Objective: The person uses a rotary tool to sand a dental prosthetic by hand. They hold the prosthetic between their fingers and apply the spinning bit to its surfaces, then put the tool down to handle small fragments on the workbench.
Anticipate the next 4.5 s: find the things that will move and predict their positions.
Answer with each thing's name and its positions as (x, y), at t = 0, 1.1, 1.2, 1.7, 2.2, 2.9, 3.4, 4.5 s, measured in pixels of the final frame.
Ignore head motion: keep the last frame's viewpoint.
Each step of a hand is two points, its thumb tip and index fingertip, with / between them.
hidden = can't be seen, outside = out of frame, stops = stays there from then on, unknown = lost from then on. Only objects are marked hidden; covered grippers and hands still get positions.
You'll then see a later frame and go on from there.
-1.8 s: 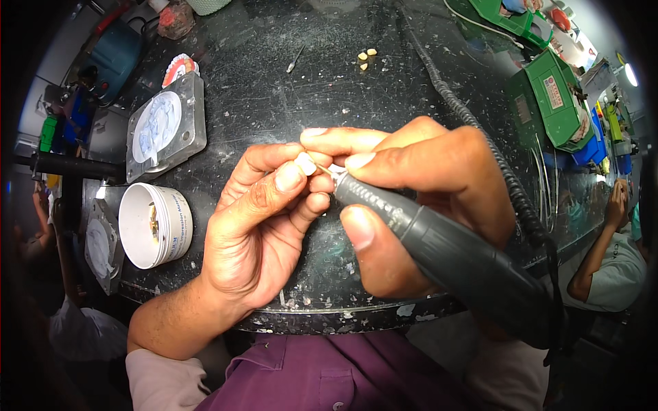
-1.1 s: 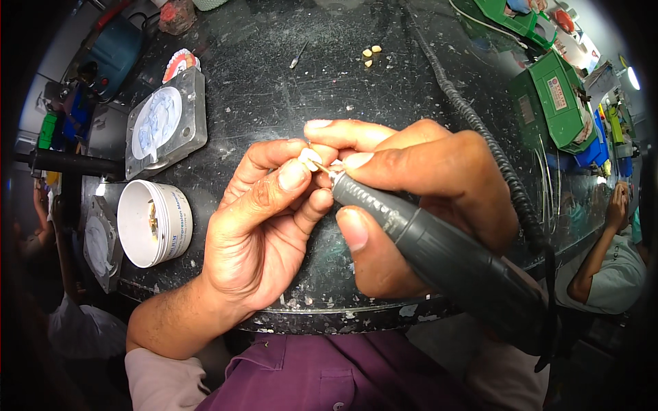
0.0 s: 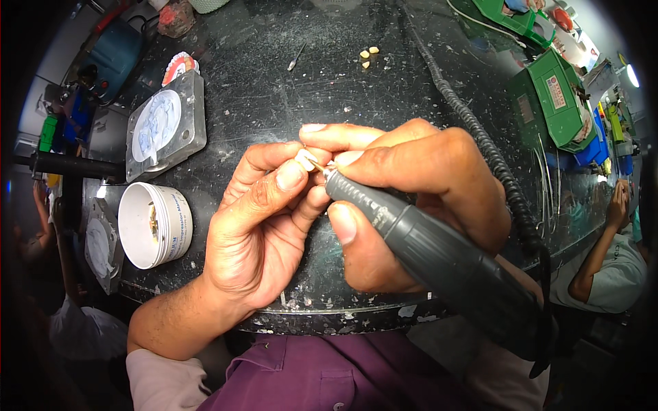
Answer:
dark gray rotary tool: (430, 252) (447, 246) (439, 242) (450, 241) (455, 247) (464, 245) (465, 241) (467, 237)
small ivory dental crown: (305, 160) (307, 149) (309, 150) (296, 161) (299, 171) (303, 175) (304, 174) (305, 167)
left hand: (284, 170)/(293, 142) (276, 155)/(293, 123) (273, 156)/(292, 122) (267, 179)/(290, 123) (280, 195)/(288, 143) (284, 207)/(282, 156) (287, 205)/(282, 163) (284, 183)/(283, 140)
right hand: (328, 189)/(347, 158) (341, 189)/(370, 163) (336, 196)/(361, 168) (336, 221)/(372, 157) (355, 220)/(392, 173) (354, 224)/(383, 163) (348, 219)/(382, 166) (366, 203)/(388, 153)

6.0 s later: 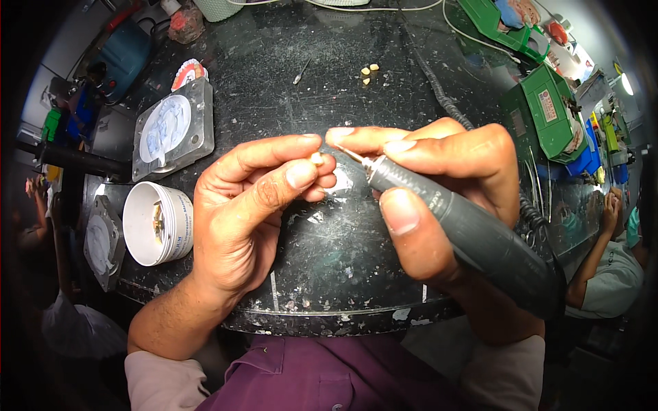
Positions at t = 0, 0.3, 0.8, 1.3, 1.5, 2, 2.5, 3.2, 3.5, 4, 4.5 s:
dark gray rotary tool: (465, 228) (448, 243) (443, 238) (457, 252) (457, 253) (456, 253) (455, 256) (448, 258) (445, 259) (459, 257) (459, 262)
small ivory dental crown: (317, 159) (310, 153) (314, 144) (311, 169) (311, 172) (309, 180) (307, 186) (304, 185) (305, 185) (313, 179) (310, 177)
left hand: (290, 172)/(306, 137) (288, 165)/(310, 125) (296, 170)/(299, 124) (283, 179)/(306, 140) (283, 187)/(307, 142) (283, 195)/(305, 150) (286, 200)/(298, 155) (283, 200)/(290, 159) (286, 198)/(292, 162) (294, 202)/(305, 145) (292, 199)/(301, 149)
right hand: (382, 193)/(414, 139) (363, 209)/(390, 164) (360, 203)/(386, 159) (372, 253)/(402, 182) (364, 258)/(395, 181) (367, 252)/(392, 185) (358, 250)/(384, 188) (349, 244)/(375, 190) (347, 245)/(373, 191) (370, 243)/(396, 184) (365, 252)/(400, 189)

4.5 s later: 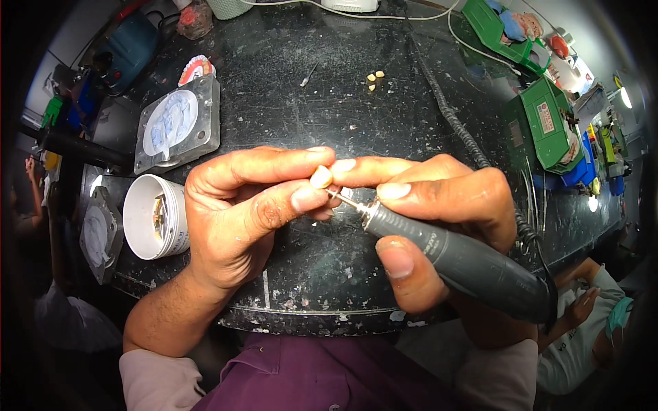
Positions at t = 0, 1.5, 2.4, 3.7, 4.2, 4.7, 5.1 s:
dark gray rotary tool: (461, 259) (444, 255) (454, 251) (460, 242) stops
small ivory dental crown: (322, 177) (324, 171) (326, 171) (326, 162) stops
left hand: (303, 197)/(315, 149) (304, 188)/(308, 155) (304, 192)/(311, 163) (313, 181)/(312, 149) (310, 189)/(305, 153) (315, 187)/(309, 153) (312, 182)/(306, 153)
right hand: (373, 248)/(408, 190) (363, 236)/(395, 184) (369, 218)/(392, 176) (377, 205)/(403, 161) (371, 207)/(394, 164) stops

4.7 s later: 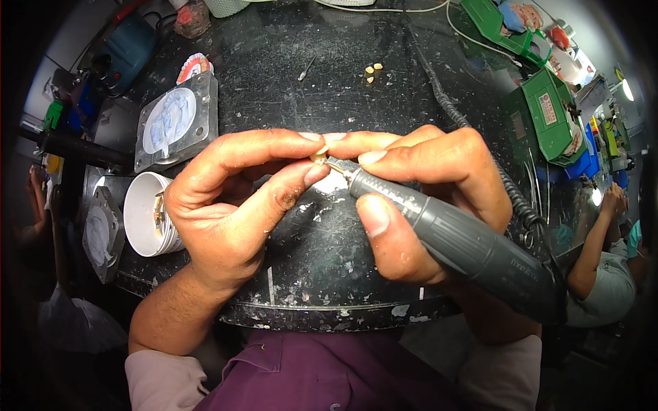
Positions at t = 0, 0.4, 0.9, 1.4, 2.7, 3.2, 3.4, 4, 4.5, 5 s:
dark gray rotary tool: (452, 235) (454, 231) (459, 227) (461, 227) (467, 198) (437, 214) (444, 221) (437, 228) (428, 234) (441, 256)
small ivory dental crown: (320, 155) (318, 153) (321, 153) (314, 155) (299, 135) (322, 152) (334, 154) (331, 160) (321, 155) (307, 157)
left hand: (310, 179)/(303, 144) (307, 174)/(299, 145) (309, 173)/(301, 142) (289, 167)/(307, 131) (278, 137)/(299, 120) (298, 150)/(312, 132) (303, 160)/(318, 135) (295, 163)/(322, 135) (291, 165)/(317, 132) (272, 164)/(294, 129)
right hand: (366, 194)/(387, 154) (368, 196)/(389, 156) (368, 197)/(389, 155) (372, 202)/(387, 154) (381, 161)/(403, 100) (340, 170)/(347, 122) (343, 171)/(367, 113) (343, 172)/(375, 129) (344, 178)/(354, 144) (357, 220)/(390, 169)

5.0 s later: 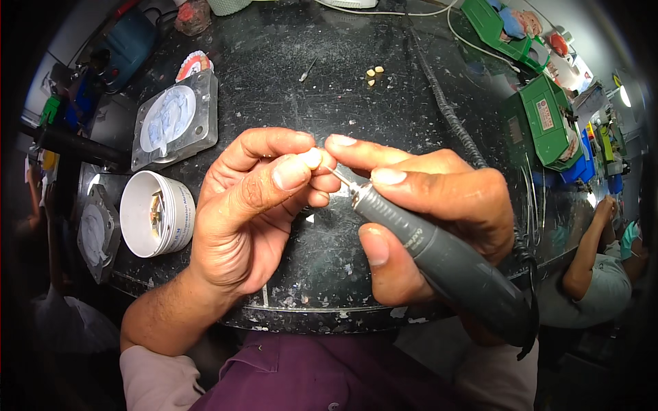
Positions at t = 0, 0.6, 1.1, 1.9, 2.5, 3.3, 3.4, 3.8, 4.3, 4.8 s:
dark gray rotary tool: (446, 259) (446, 256) (444, 256) (444, 251) (451, 244) (454, 237) (456, 237) (444, 230) (455, 258) (458, 253)
left hand: (277, 165)/(299, 130) (280, 174)/(290, 148) (282, 177)/(290, 153) (294, 185)/(289, 164) (299, 185)/(290, 169) (295, 175)/(288, 134) (298, 174)/(288, 125) (302, 174)/(279, 103) (306, 171)/(307, 131) (314, 175)/(320, 126)
right hand: (363, 223)/(399, 173) (358, 216)/(393, 173) (355, 217)/(390, 175) (361, 219)/(391, 175) (360, 205)/(387, 167) (363, 200)/(387, 162) (364, 199)/(390, 161) (359, 192)/(378, 160) (378, 224)/(412, 168) (381, 222)/(417, 166)

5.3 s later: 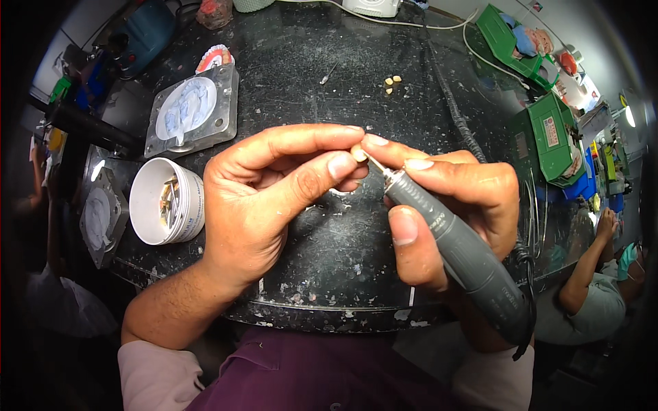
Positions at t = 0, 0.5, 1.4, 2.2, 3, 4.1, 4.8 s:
dark gray rotary tool: (459, 250) (462, 253) (449, 261) (439, 261) (440, 258) (467, 268) (467, 265)
small ivory dental crown: (359, 153) (349, 143) (338, 157) (340, 158) (335, 149) (348, 166) (349, 167)
left hand: (340, 164)/(345, 126) (323, 157)/(345, 122) (306, 161)/(342, 129) (312, 161)/(345, 134) (308, 151)/(342, 128) (328, 179)/(341, 147) (332, 179)/(341, 150)
right hand: (391, 211)/(432, 162) (392, 218)/(437, 165) (376, 221)/(408, 180) (363, 218)/(391, 174) (366, 217)/(398, 171) (386, 236)/(422, 187) (390, 228)/(421, 183)

